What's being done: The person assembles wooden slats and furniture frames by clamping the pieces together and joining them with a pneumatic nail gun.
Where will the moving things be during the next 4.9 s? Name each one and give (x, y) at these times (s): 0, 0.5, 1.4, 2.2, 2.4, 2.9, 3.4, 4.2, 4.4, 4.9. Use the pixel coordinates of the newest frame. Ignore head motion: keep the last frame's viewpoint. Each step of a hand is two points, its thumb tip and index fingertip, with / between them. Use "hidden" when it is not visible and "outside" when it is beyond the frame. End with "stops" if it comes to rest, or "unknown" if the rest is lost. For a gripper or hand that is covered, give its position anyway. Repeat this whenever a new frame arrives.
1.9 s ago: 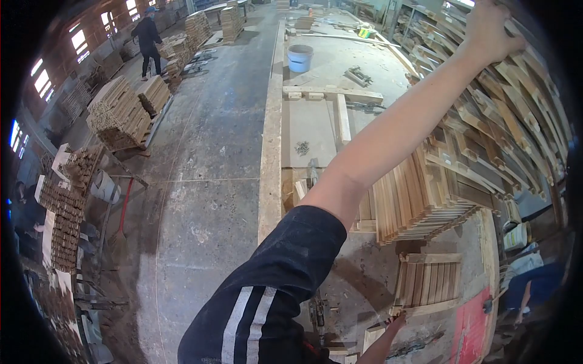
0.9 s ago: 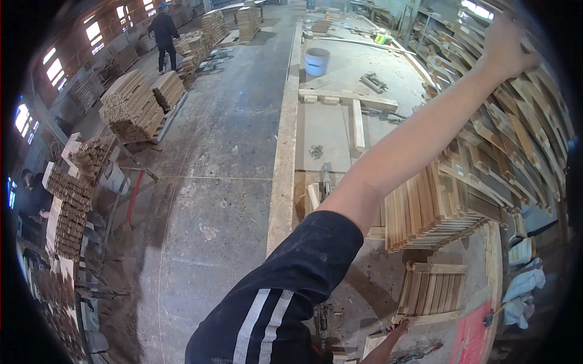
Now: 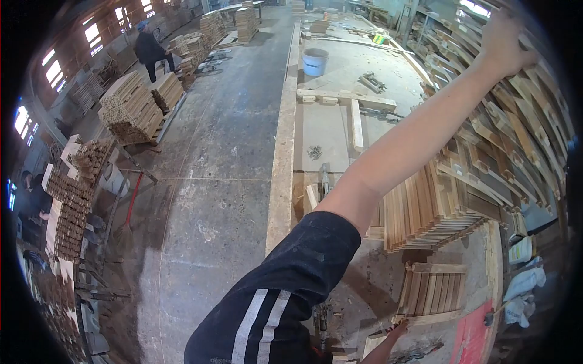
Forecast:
slatted wooden panel: (431, 293) (431, 293) (432, 294) outside outside outside outside outside outside outside
right hand: (409, 322)/(402, 324) (409, 320)/(402, 324) (418, 315)/(412, 315) outside outside outside outside stops

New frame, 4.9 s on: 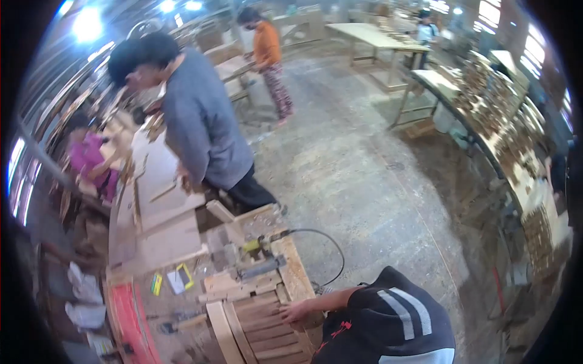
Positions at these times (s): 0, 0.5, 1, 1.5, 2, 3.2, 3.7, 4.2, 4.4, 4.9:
left hand: (273, 331)/(273, 335) outside outside outside outside outside unknown

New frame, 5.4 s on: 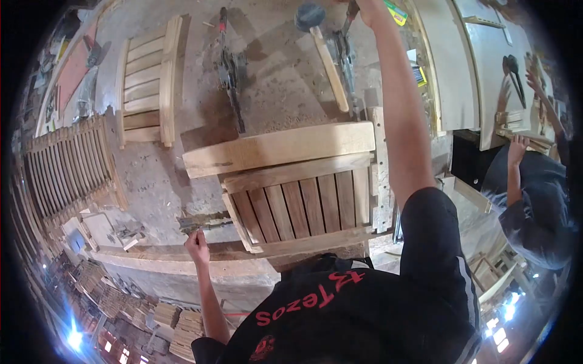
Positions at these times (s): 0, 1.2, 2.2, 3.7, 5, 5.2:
metal toggle clamp with dark handle: (200, 226) (199, 218) (183, 237) (182, 228) (190, 220) (191, 225)
metal toggle clamp with red handle: (229, 71) (229, 71) (208, 91) (208, 86) (228, 71) (233, 77)
right hand: outside (312, 65)/(321, 68) (166, 38)/(179, 41) (167, 49)/(188, 55) (206, 97)/(213, 102) (229, 120)/(230, 115)

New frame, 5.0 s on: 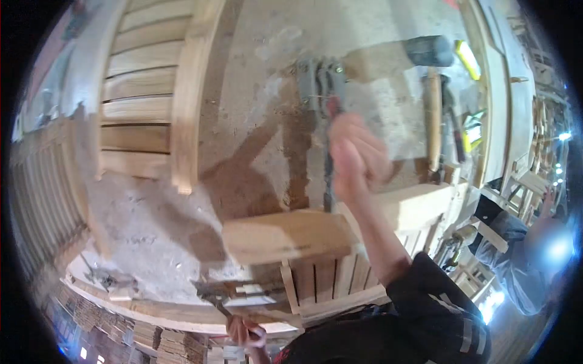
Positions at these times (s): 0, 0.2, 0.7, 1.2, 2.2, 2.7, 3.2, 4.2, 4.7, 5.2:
pneumatic nail gun: hidden hidden (450, 249) (459, 281) (442, 282) (430, 282) (373, 313) (358, 318) (377, 305) (358, 313)
metal toggle clamp with dark handle: (223, 296) (227, 303) (244, 320) (243, 316) (241, 315) (243, 322) (236, 323) (232, 325) stops
left hand: (243, 320)/(246, 320) (241, 315)/(247, 321) (259, 313)/(251, 312) (254, 308)/(245, 305) (252, 307)/(245, 307) (252, 314)/(245, 311) stops
right hand: (332, 144)/(340, 155) (399, 212)/(406, 205) (455, 256)/(466, 245) (465, 278)/(463, 275) (439, 280)/(440, 281) (422, 282)/(426, 284) (365, 316)/(373, 312) (348, 322)/(354, 313) (370, 309)/(374, 300) (349, 316)/(354, 309)

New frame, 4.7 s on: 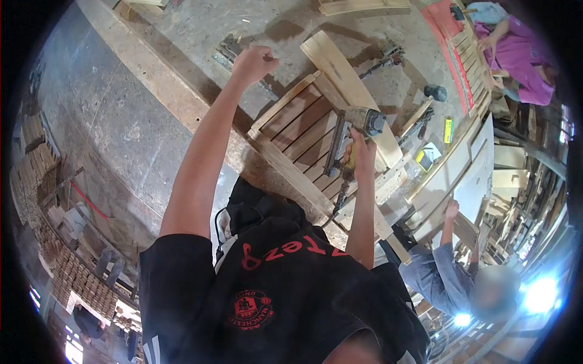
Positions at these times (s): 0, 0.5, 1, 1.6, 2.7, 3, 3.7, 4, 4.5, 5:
pneumatic nail gun: (353, 138) (348, 122) (333, 135) (258, 166) (314, 211) (315, 211) (340, 228) (363, 239) (372, 234) (372, 234)
metal toggle clamp with dark handle: (240, 64) (239, 63) (241, 63) (242, 64) (244, 62) (243, 60) (247, 63) (251, 65) (238, 52) (238, 52)
left hand: (278, 60)/(266, 62) (278, 63)/(266, 65) (277, 63)/(268, 63) (278, 63)/(268, 63) (279, 59)/(267, 60) (277, 59)/(266, 60) (275, 57)/(264, 59) (274, 56)/(265, 58) (353, 90)/(341, 88) (381, 56)/(386, 73)
right hand: (354, 130)/(352, 136) (347, 114)/(344, 121) (321, 138)/(326, 141) (264, 183)/(276, 162) (316, 227)/(325, 210) (317, 229)/(328, 212) (335, 240)/(342, 233) (359, 242)/(358, 239) (401, 208)/(398, 202) (426, 137)/(418, 133)

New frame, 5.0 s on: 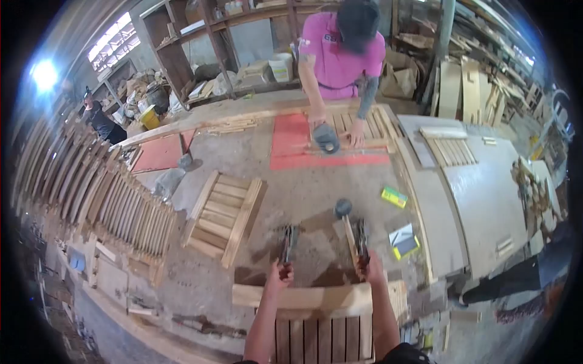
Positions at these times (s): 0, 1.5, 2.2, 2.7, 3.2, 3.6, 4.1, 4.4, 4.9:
slatted wooden panel: (321, 339) (317, 340) (354, 355) (322, 350) outside outside outside outside outside
left hand: (275, 257)/(289, 263) (293, 351)/(285, 338) outside/(362, 355) (307, 361)/(305, 351) outside outside outside outside outside
right hand: (370, 249)/(361, 258) (332, 336)/(343, 322) outside outside outside outside outside outside outside

